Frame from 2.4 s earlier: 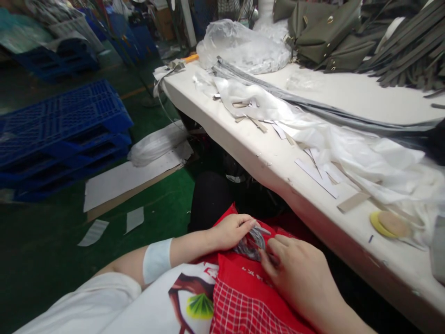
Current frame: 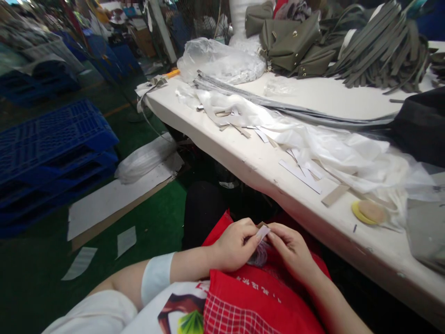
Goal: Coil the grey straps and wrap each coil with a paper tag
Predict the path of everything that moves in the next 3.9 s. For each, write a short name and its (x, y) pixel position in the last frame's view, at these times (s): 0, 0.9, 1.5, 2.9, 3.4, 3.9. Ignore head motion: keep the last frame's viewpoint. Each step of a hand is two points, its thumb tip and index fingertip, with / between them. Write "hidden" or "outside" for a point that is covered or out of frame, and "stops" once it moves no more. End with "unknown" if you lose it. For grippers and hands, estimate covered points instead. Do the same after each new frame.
grey strap: (259, 252) (261, 252) (268, 244) (290, 206) (271, 199) (273, 195)
white paper tag: (263, 232) (265, 239) (276, 238) (280, 216) (267, 211) (266, 203)
left hand: (264, 236)/(261, 250) (263, 248)/(264, 237) (290, 225)/(286, 229) (293, 206)/(284, 202) (271, 204)/(268, 197) (265, 195)/(268, 194)
right hand: (268, 234)/(260, 239) (268, 241)/(270, 247) (287, 249)/(275, 228) (443, 270)/(437, 274) (278, 220)/(281, 232) (269, 213)/(265, 216)

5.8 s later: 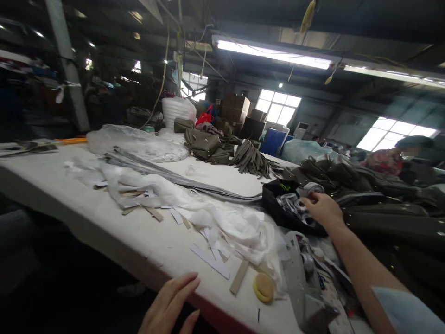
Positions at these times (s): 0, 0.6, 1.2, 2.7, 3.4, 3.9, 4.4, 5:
left hand: (194, 312)/(199, 282) (191, 251)/(186, 233) (193, 253)/(188, 236) outside outside outside outside outside
right hand: (303, 200)/(310, 203) (238, 196)/(237, 199) (236, 200)/(236, 201) outside (140, 299)/(128, 302) (161, 292)/(152, 292) (153, 314)/(138, 328) (158, 322)/outside

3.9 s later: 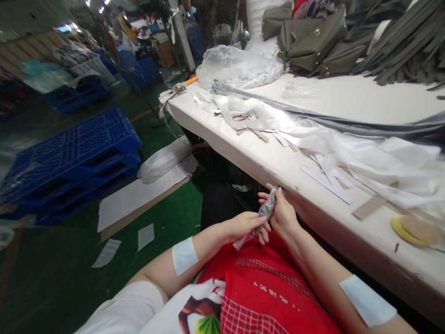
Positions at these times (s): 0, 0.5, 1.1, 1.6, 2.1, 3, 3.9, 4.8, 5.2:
grey strap: (266, 209) (265, 217) (269, 213) (262, 221) (261, 225) (273, 190) (195, 162) (216, 177) (233, 171)
left hand: (268, 217)/(269, 230) (273, 210)/(272, 224) (269, 212)/(269, 228) (271, 217)/(265, 236) (272, 218)/(265, 234) (268, 183)/(277, 180) (153, 125)/(174, 118) (195, 154)/(220, 151) (253, 192)/(245, 180)
right hand: (277, 187)/(268, 185) (275, 196)/(262, 200) (276, 202)/(266, 211) (275, 217)/(265, 209) (273, 219)/(261, 211) (292, 212)/(273, 226) unknown

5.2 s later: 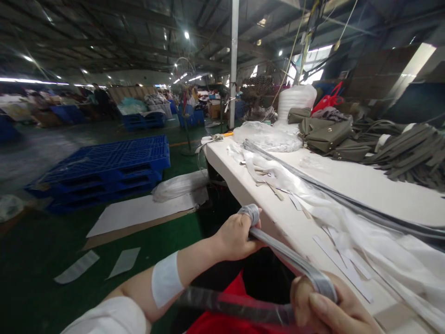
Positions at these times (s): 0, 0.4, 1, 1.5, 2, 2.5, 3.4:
grey strap: (252, 219) (268, 250) (248, 225) (260, 255) (262, 235) (259, 256) (294, 307)
left hand: (266, 245)/(260, 232) (266, 244)/(261, 275) (260, 241)/(259, 232) (261, 225)/(265, 258) (276, 257)/(267, 247) (263, 233)/(262, 268) (308, 296)/(311, 293)

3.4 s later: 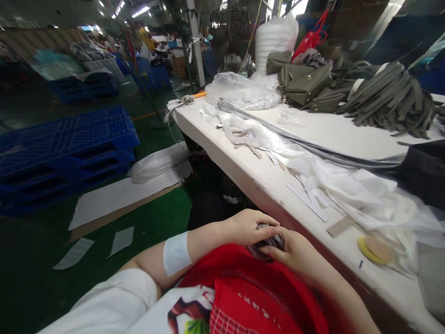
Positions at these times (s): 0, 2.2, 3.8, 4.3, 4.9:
grey strap: (268, 241) hidden hidden hidden (262, 263)
white paper tag: (307, 202) (292, 191) (290, 193) (296, 189) (298, 186)
right hand: (266, 248)/(265, 239) (306, 199)/(305, 202) (300, 200)/(296, 206) (301, 199)/(298, 202) (308, 196)/(304, 198)

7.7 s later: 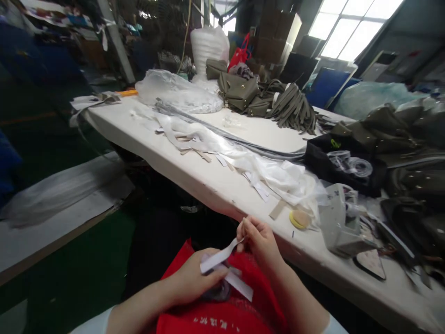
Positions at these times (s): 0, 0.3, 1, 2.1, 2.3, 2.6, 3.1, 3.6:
white paper tag: (233, 280) (228, 271) (226, 265) (233, 242) (228, 284) (219, 281) (218, 282) (244, 256)
white paper tag: (221, 256) (254, 186) (260, 196) hidden hidden hidden hidden hidden
left hand: (228, 272)/(225, 267) (225, 267)/(224, 268) (223, 261)/(223, 261) (217, 254)/(220, 264) (216, 255)/(219, 263) (214, 254)/(217, 264) (214, 254)/(218, 263) (223, 262)/(226, 270)
right hand: (243, 221)/(242, 236) (265, 195)/(261, 201) (256, 231)/(251, 220) (249, 257)/(248, 258) (236, 286)/(249, 297) (228, 291)/(235, 299) (229, 286)/(238, 297) (247, 231)/(245, 234)

